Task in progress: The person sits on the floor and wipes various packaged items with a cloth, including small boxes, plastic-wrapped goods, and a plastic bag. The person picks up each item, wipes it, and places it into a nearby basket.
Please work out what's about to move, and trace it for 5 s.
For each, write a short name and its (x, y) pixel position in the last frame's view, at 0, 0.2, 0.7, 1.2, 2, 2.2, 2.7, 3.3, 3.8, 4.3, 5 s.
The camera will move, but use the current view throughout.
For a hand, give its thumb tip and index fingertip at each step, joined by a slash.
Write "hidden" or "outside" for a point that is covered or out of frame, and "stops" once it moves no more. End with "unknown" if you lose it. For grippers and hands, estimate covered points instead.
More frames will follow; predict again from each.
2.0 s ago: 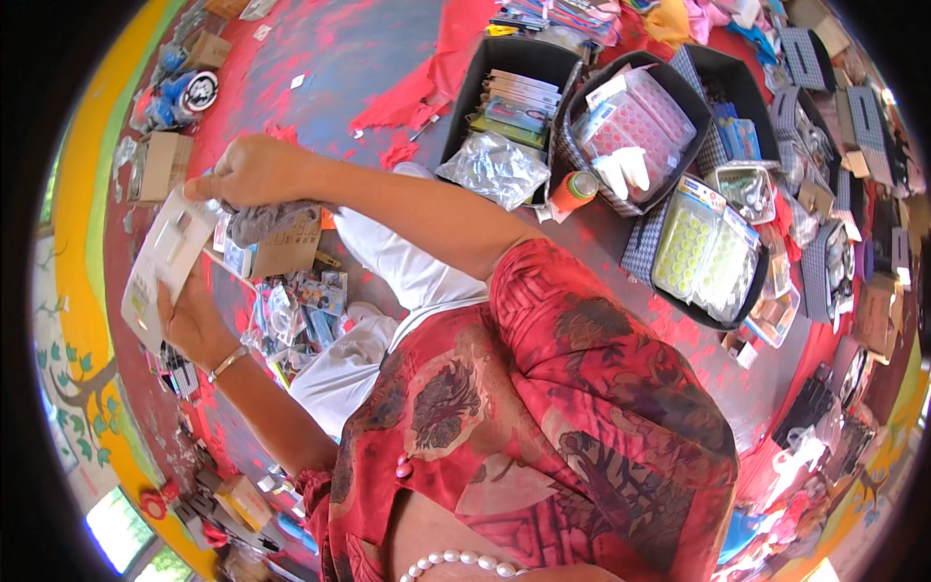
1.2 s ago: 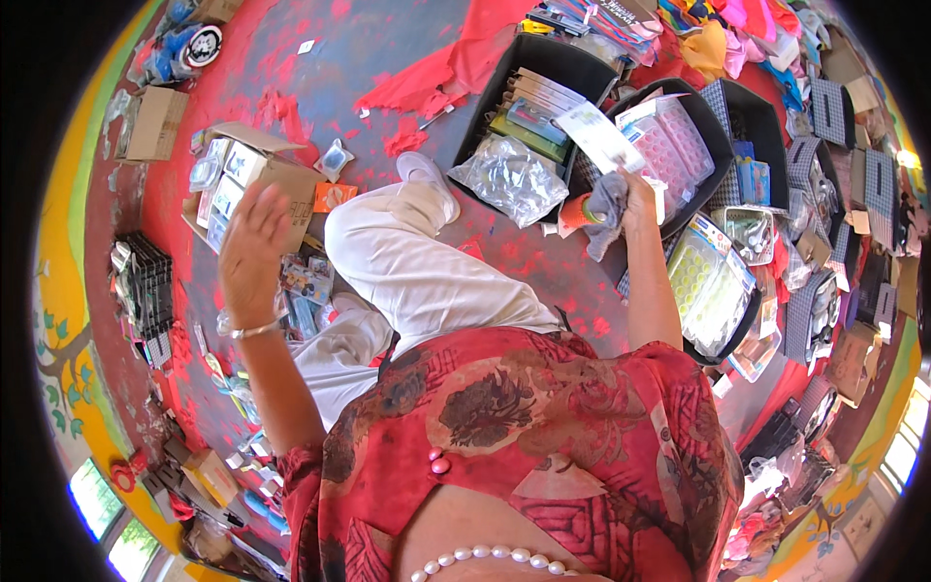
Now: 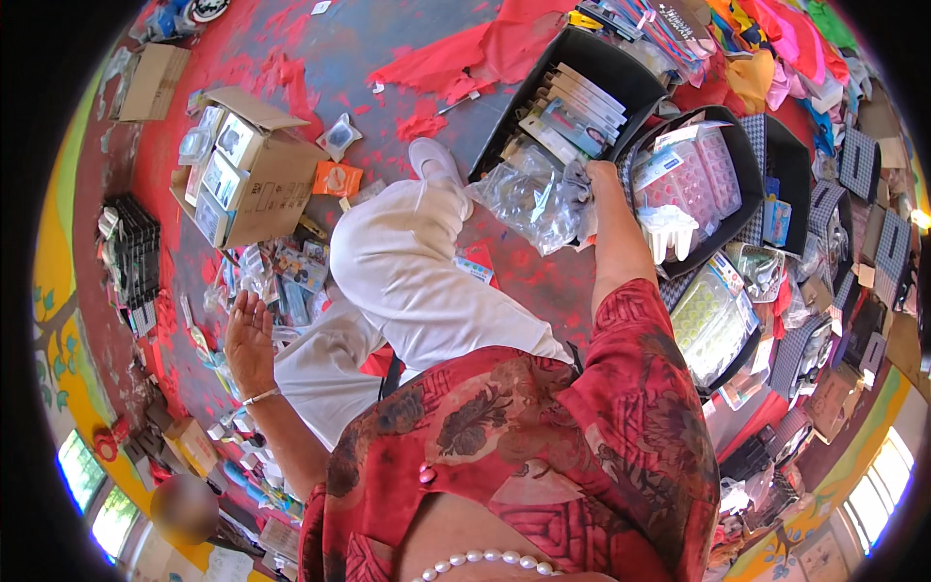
gray cloth: (579, 186) (581, 192) (639, 117) (236, 256) (386, 197) (393, 191) (399, 186) (358, 188) (266, 274) (259, 297) (194, 248)
clear plastic case with yellow header card: (365, 194) (365, 194) (365, 194) (365, 194) (365, 194) (365, 194) (364, 203) (326, 203) (230, 264) (216, 290) (246, 263)
left hand: (234, 315)/(243, 294) (236, 310)/(247, 291) (230, 277)/(239, 271) (197, 264)/(208, 237) (218, 273)/(227, 257) (219, 277)/(228, 260) (227, 278)/(236, 265) (226, 263)/(232, 250) (203, 260)/(236, 226) (180, 279)/(191, 239) (208, 252)/(222, 228)
right hand: (586, 168)/(590, 173) (589, 172)/(594, 173) (642, 58)/(638, 65) (201, 245)/(206, 249) (367, 183)/(371, 195) (376, 188)/(381, 195) (378, 205)/(377, 192) (334, 207)/(344, 198) (219, 265)/(230, 258) (218, 278)/(235, 292) (173, 230)/(182, 224)

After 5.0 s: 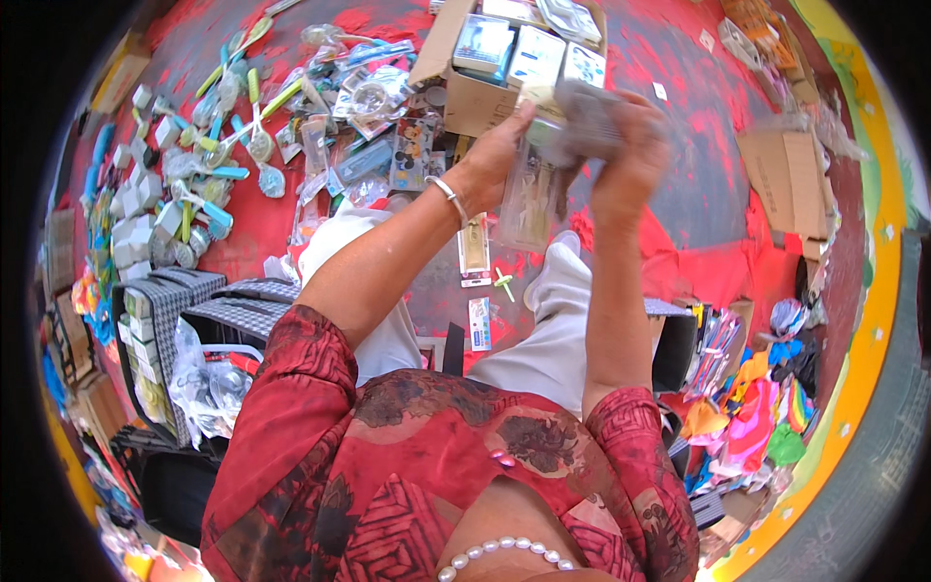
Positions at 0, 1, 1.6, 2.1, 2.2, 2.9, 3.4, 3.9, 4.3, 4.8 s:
gray cloth: (585, 122) (679, 160) (576, 224) (536, 218) (540, 213) (527, 192) (528, 169) (535, 184) (494, 205) (494, 156)
clear plastic case with yellow header card: (535, 178) (526, 180) (497, 125) (514, 121) (525, 118) (497, 127) (495, 120) (527, 109) (490, 120) (519, 108)
left hand: (526, 101)/(563, 127) (520, 102)/(559, 126) (461, 55)/(505, 61) (462, 48)/(517, 53) (478, 55)/(522, 63) (485, 84)/(502, 93) (464, 76)/(482, 80) (477, 60)/(511, 67) (454, 70)/(501, 77) (499, 81)/(553, 110)
right hand: (635, 115)/(617, 108) (677, 144)/(687, 137) (571, 168)/(560, 178) (535, 174)/(528, 171) (535, 172)/(534, 171) (522, 191)/(530, 172) (530, 168)/(540, 152) (538, 162)/(558, 144) (504, 194)/(510, 163) (499, 164)/(496, 139)

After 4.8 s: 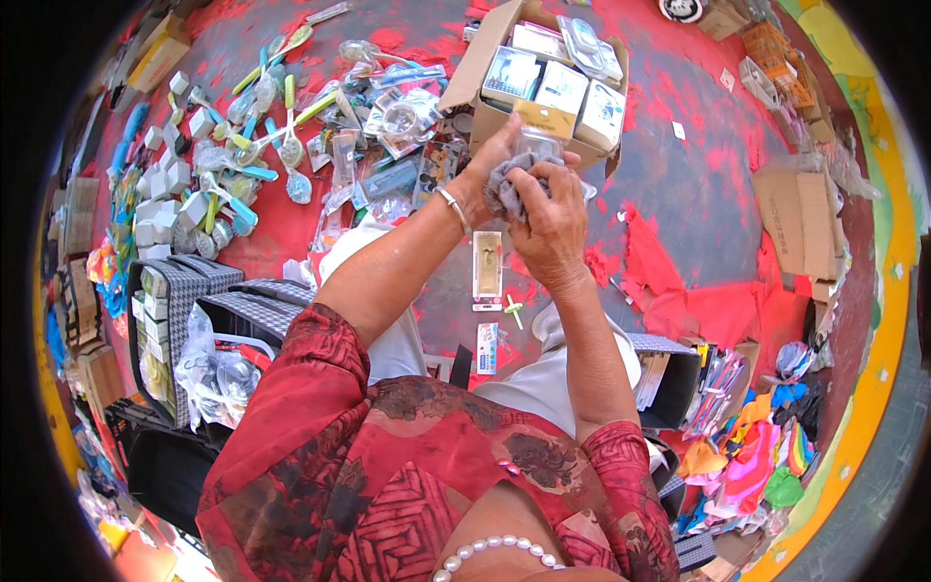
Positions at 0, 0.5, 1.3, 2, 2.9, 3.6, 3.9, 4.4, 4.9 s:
gray cloth: (512, 186) (631, 172) (543, 178) (517, 220) (579, 247) (592, 184) (565, 175) (596, 232) (612, 229)
clear plastic case with yellow header card: (538, 143) (541, 219) (527, 227) (508, 143) (519, 171) (540, 204) (526, 234) (522, 231) (578, 175)
left hand: (521, 116)/(570, 146) (551, 144)/(588, 189) (525, 138)/(561, 162) (465, 95)/(524, 104) (494, 102)/(544, 113) (542, 141)/(565, 159) (556, 161)/(575, 179) (565, 166)/(567, 193) (532, 158)/(540, 160)
right hand: (516, 194)/(515, 170) (642, 169)/(649, 157) (548, 172)/(556, 163) (526, 228)/(525, 214) (563, 231)/(567, 231) (593, 164)/(606, 170) (573, 178)/(577, 169) (590, 174)/(591, 188) (663, 174)/(653, 170)

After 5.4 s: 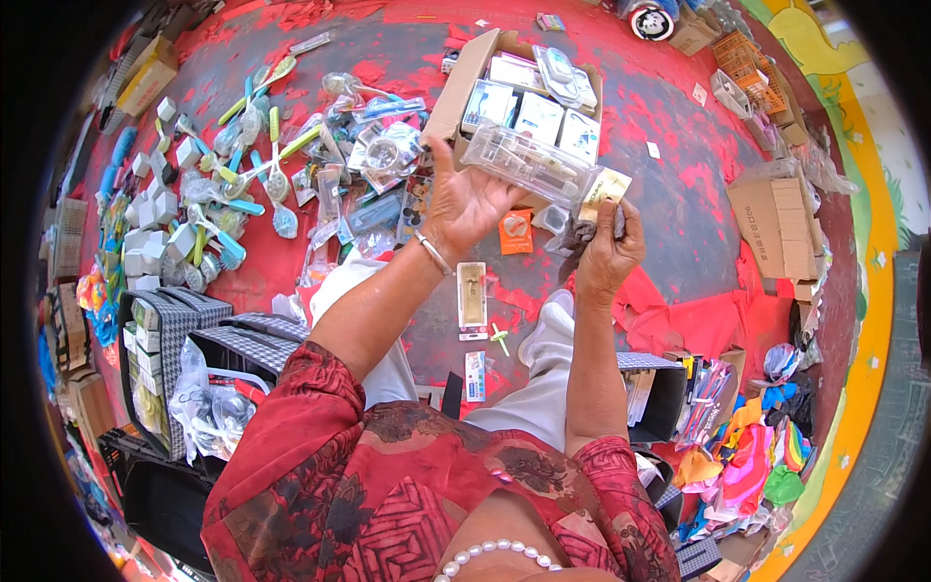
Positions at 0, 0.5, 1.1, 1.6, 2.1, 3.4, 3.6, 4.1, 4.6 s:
gray cloth: (582, 239) (553, 257) (577, 208) (603, 234) (626, 224) (571, 247) (518, 245) (527, 253) (570, 212)
clear plastic case with yellow header card: (541, 167) (477, 170) (513, 255) (517, 232) (521, 241) (484, 174) (493, 165) (498, 186) (491, 177)
left hand: (449, 134)/(511, 126) (448, 121)/(492, 142) (536, 197)/(554, 218) (541, 188)/(540, 206) (558, 231)/(549, 206) (475, 138)/(480, 131) (492, 144)/(496, 133) (496, 162)/(521, 165) (502, 166)/(507, 162)
right hand: (606, 203)/(607, 196) (550, 230)/(556, 224) (576, 194)/(583, 188) (611, 203)/(613, 202) (633, 201)/(637, 200) (591, 208)/(592, 203) (524, 210)/(542, 197) (530, 214)/(531, 222) (580, 192)/(584, 191)

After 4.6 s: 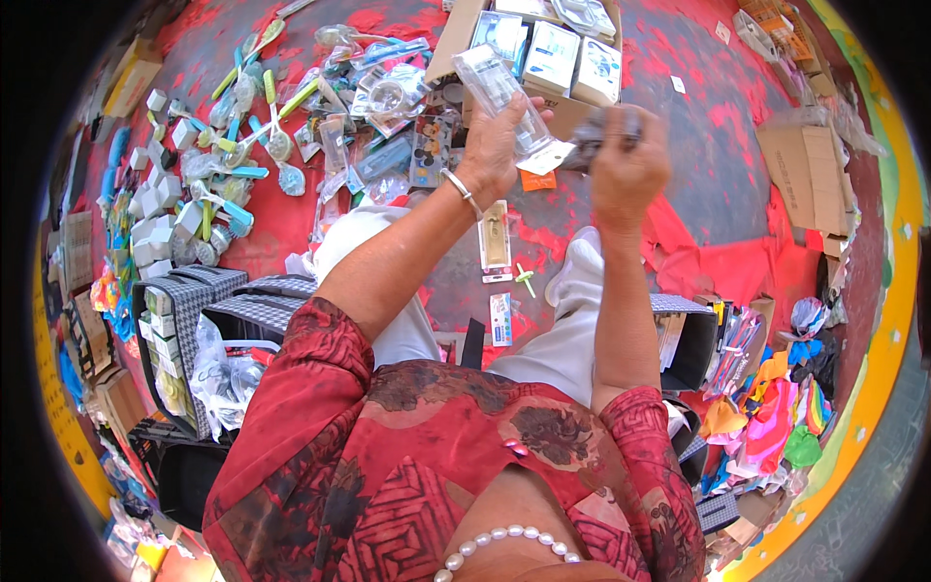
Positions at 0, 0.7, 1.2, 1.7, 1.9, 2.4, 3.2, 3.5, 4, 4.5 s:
gray cloth: (596, 140) (597, 135) (676, 161) (669, 159) (641, 172) (631, 190) (615, 118) (562, 132) (620, 194) (553, 171)
clear plastic case with yellow header card: (505, 106) (536, 105) (567, 159) (562, 166) (566, 164) (605, 138) (570, 136) (558, 105) (569, 113) (503, 98)
left hand: (515, 93)/(521, 89) (504, 75)/(550, 95) (555, 119)/(589, 157) (552, 120)/(588, 165) (555, 120)/(592, 165) (557, 136)/(569, 131) (550, 115)/(582, 123) (506, 86)/(543, 88) (499, 69)/(530, 72) (507, 82)/(529, 84)
right hand: (607, 117)/(612, 117) (601, 119)/(616, 116) (707, 129)/(707, 129) (688, 127)/(687, 136) (672, 119)/(645, 128) (672, 127)/(665, 128) (615, 114)/(619, 104) (553, 160)/(549, 146) (635, 139)/(625, 138) (544, 146)/(559, 134)

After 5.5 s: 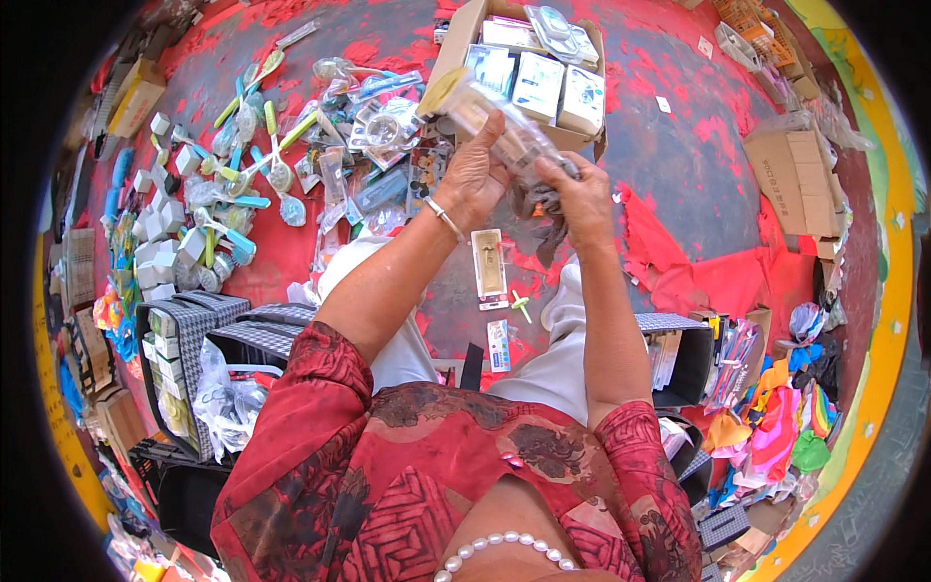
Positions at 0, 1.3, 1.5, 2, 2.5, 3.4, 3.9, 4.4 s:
gray cloth: (544, 207) (519, 154) (556, 135) (588, 174) (592, 170) (585, 174) (616, 164) (562, 136)
clear plastic case with yellow header card: (495, 127) (545, 128) (536, 200) (508, 153) (525, 157) (510, 148) (516, 155) (486, 126)
left hand: (493, 112)/(510, 114) (507, 131)/(552, 149) (528, 143)/(562, 171) (487, 122)/(534, 139) (510, 119)/(552, 140) (499, 112)/(533, 132) (505, 121)/(552, 151) (466, 104)/(516, 100)
right hand: (540, 162)/(540, 162) (516, 164)/(526, 152) (564, 131)/(575, 127) (635, 154)/(613, 138) (637, 143)/(617, 148) (645, 160)/(611, 148) (659, 153)/(619, 138) (555, 189)/(561, 165)

